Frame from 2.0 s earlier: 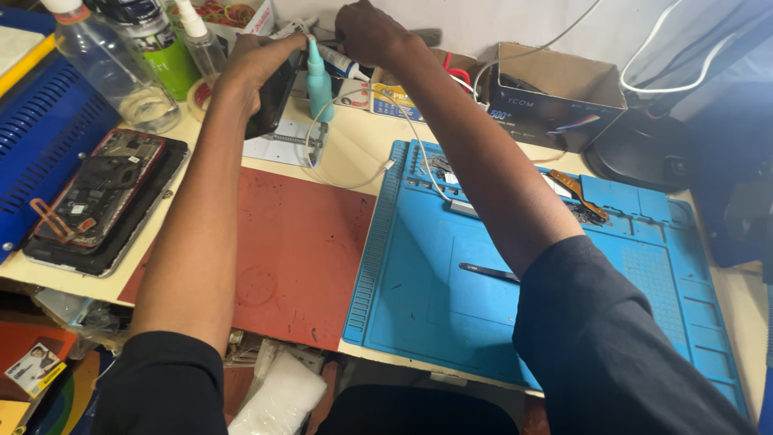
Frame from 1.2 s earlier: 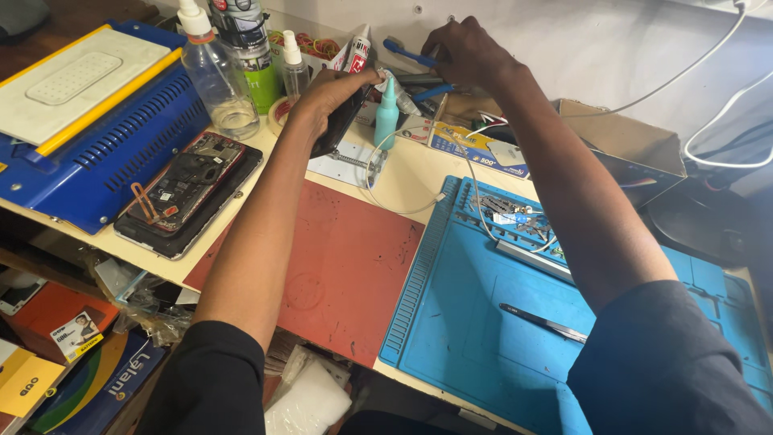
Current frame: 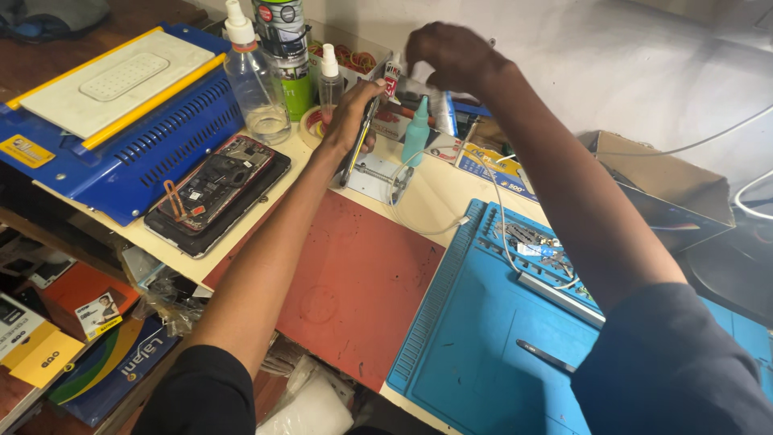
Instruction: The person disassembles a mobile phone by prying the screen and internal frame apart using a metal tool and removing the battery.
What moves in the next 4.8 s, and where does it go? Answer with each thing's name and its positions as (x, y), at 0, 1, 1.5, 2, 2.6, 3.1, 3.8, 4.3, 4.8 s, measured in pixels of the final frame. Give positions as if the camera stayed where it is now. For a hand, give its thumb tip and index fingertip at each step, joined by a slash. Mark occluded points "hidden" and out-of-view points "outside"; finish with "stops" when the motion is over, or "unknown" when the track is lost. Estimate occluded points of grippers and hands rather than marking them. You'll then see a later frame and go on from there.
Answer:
black smartphone: (359, 139) (360, 151) (359, 158) (357, 152) (361, 152) (362, 148) (359, 151) (380, 162) (577, 342)
blue and white tube: (444, 111) (471, 129) (471, 129) (471, 129) (471, 129) (471, 129) (471, 129) (471, 129) hidden
left hand: (377, 82)/(382, 100) (402, 101)/(397, 109) (404, 124)/(406, 126) (387, 103)/(391, 121) (392, 105)/(390, 126) (393, 101)/(398, 116) (393, 104)/(394, 125) (441, 107)/(431, 121) (653, 330)/(654, 307)
right hand: (432, 88)/(414, 75) (437, 123)/(422, 100) (439, 120)/(417, 98) (440, 112)/(415, 85) (438, 127)/(440, 108) (436, 127)/(438, 100) (441, 100)/(441, 87) (518, 90)/(525, 84) unknown

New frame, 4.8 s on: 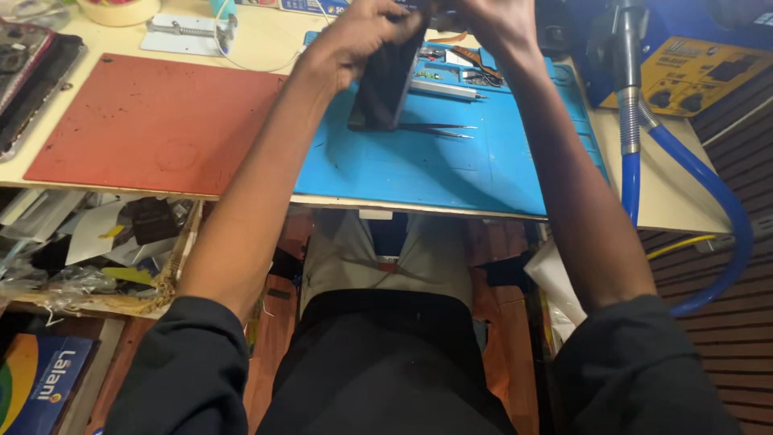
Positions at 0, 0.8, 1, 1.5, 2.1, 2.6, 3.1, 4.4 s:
black smartphone: (386, 75) (407, 95) (406, 95) (416, 99) (412, 117) (406, 120) (407, 125) (409, 134)
flat metal pry tool with green lettering: hidden (469, 25) (475, 24) (484, 30) (487, 47) (490, 61) (479, 70) (480, 75)
left hand: (417, 24)/(418, 17) (419, 62)/(417, 54) (417, 61)/(416, 50) (423, 74)/(421, 55) (421, 86)/(413, 65) (415, 95)/(406, 64) (417, 98)/(408, 69) (365, 44)/(410, 79)

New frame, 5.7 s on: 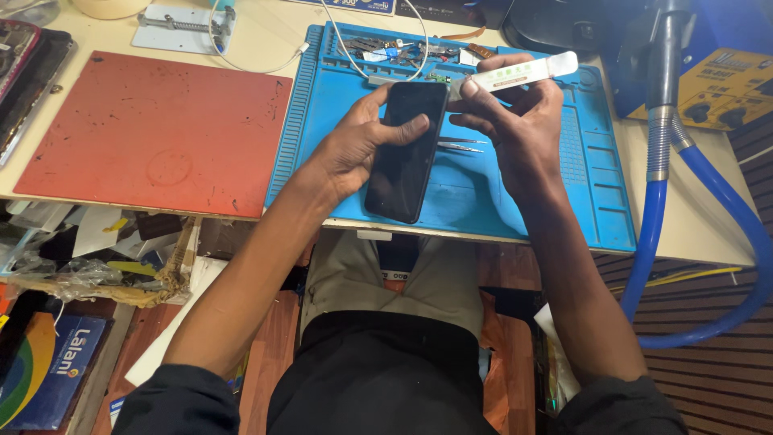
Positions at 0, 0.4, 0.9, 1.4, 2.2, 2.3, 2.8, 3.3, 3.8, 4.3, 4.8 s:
black smartphone: (406, 151) (410, 147) (413, 143) (417, 144) (403, 126) (401, 129) (378, 120) (369, 117) stops
flat metal pry tool with green lettering: (517, 75) (533, 73) (548, 68) (551, 94) (519, 97) (508, 106) (485, 116) (463, 146) (484, 127) (471, 147) (487, 130)
left hand: (424, 124)/(423, 89) (432, 132)/(419, 74) (444, 122)/(409, 65) (465, 138)/(425, 82) (423, 86)/(410, 75) (418, 85)/(401, 75) (392, 77)/(362, 71) (380, 76)/(348, 71) (373, 76)/(343, 76) stops
right hand: (470, 88)/(482, 68) (481, 82)/(496, 62) (477, 84)/(500, 63) (481, 93)/(500, 79) (462, 103)/(476, 87) (451, 109)/(464, 94) (426, 126)/(440, 110) (415, 135)/(424, 128) (424, 137)/(437, 123) (426, 152)/(433, 143) (429, 149)/(440, 137)

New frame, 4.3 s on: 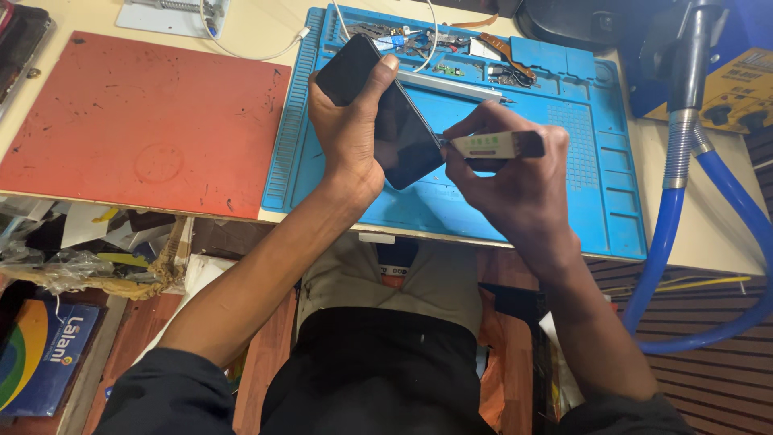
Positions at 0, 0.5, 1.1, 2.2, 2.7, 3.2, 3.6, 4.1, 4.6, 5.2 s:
black smartphone: (380, 112) (382, 111) (401, 113) (431, 159) (447, 142) (447, 139) (441, 146) (444, 149) (441, 142) (413, 120)
flat metal pry tool with green lettering: (493, 145) (511, 127) (555, 74) (513, 97) (614, 72) (606, 86) (582, 82) (590, 96) (565, 118) (542, 87)
left hand: (391, 64)/(354, 62) (386, 62)/(357, 57) (377, 66)/(369, 64) (463, 167)/(460, 97) (475, 158)/(493, 70) (473, 151)/(493, 67) (486, 169)/(480, 80) (485, 138)/(461, 77) (482, 127)/(447, 65) (406, 74)/(393, 58)
right hand: (443, 148)/(451, 139) (446, 146)/(458, 133) (517, 84)/(478, 97) (478, 133)/(471, 129) (554, 66)/(540, 55) (514, 95)/(533, 74) (502, 92)/(511, 73) (523, 88)/(546, 68) (493, 95)/(520, 78) (488, 95)/(490, 69)

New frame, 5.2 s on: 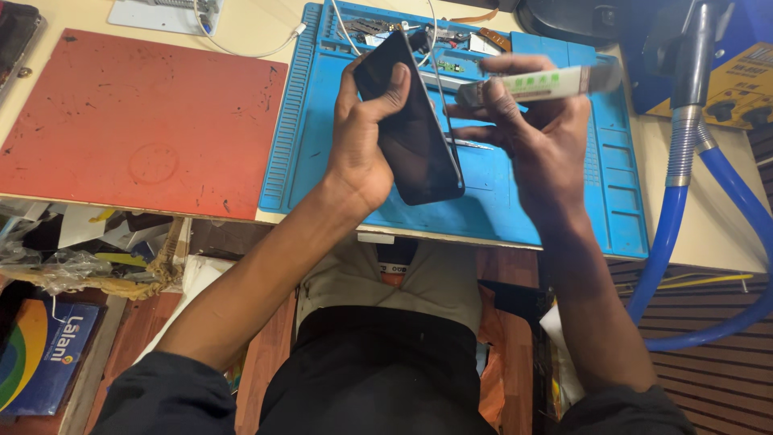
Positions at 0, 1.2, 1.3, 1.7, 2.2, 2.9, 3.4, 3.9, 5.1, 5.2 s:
black smartphone: (411, 118) (423, 94) (426, 124) (430, 134) (417, 111) (410, 124) (422, 128) (423, 136) (424, 145) (424, 146)
flat metal pry tool with green lettering: (540, 86) hidden hidden (485, 150) stops
black plastic phone inner frame: hidden hidden hidden (430, 134) (417, 111) (410, 124) (422, 129) (423, 137) (429, 146) (429, 147)
left hand: (403, 73)/(390, 56) (323, 54)/(390, 25) (320, 57)/(387, 34) (406, 67)/(473, 86) (363, 55)/(435, 57) (366, 65)/(409, 44) (385, 67)/(436, 61) (388, 73)/(436, 68) (389, 82)/(452, 93) (393, 82)/(456, 94)
right hand: (485, 94)/(487, 67) (468, 117)/(468, 104) (478, 110)/(469, 105) (472, 114)/(465, 114) (442, 182)/(444, 122) (425, 212)/(425, 181) (447, 123)/(455, 86) (446, 117)/(451, 85) (476, 109)/(472, 90) (477, 108)/(472, 90)

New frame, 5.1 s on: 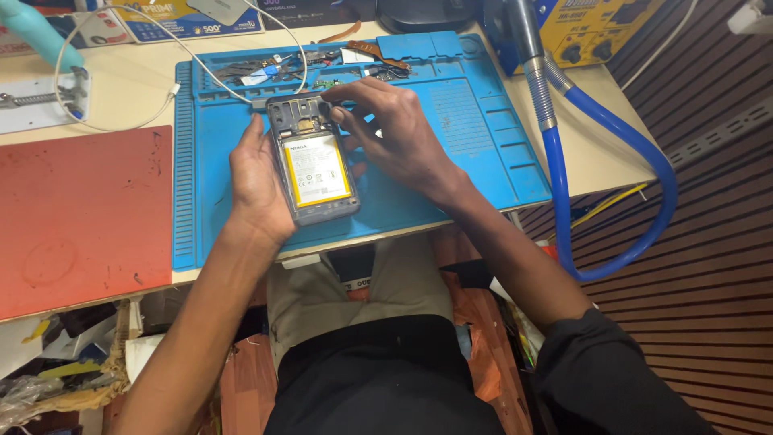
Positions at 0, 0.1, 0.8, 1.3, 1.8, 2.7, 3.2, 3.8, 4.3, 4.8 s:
black smartphone: (313, 160) (313, 160) (311, 158) (308, 158) (315, 152) (280, 149) (243, 136) (259, 144) (259, 144) (279, 147)
flat metal pry tool with green lettering: (342, 148) (342, 148) (342, 148) (342, 148) (342, 148) (342, 148) (342, 148) (363, 146) (404, 111) (430, 130)
black plastic phone inner frame: (313, 160) (313, 160) (307, 159) (302, 159) (303, 156) (362, 97) (360, 166) (336, 200) stops
left hand: (256, 112)/(319, 105) (259, 112)/(322, 105) (259, 106)/(318, 100) (250, 105)/(300, 81) (259, 108)/(293, 81) (224, 94)/(260, 76) (194, 85)/(223, 71) (215, 88)/(254, 79) (205, 85)/(257, 77) (209, 83)/(276, 67)
right hand: (337, 113)/(327, 98) (337, 112)/(328, 97) (328, 113)/(318, 92) (337, 111)/(311, 80) (292, 167)/(300, 78) (387, 63)/(336, 33) (348, 136)/(324, 111) (349, 129)/(342, 111) (413, 124)/(399, 95) (346, 147)/(335, 125)

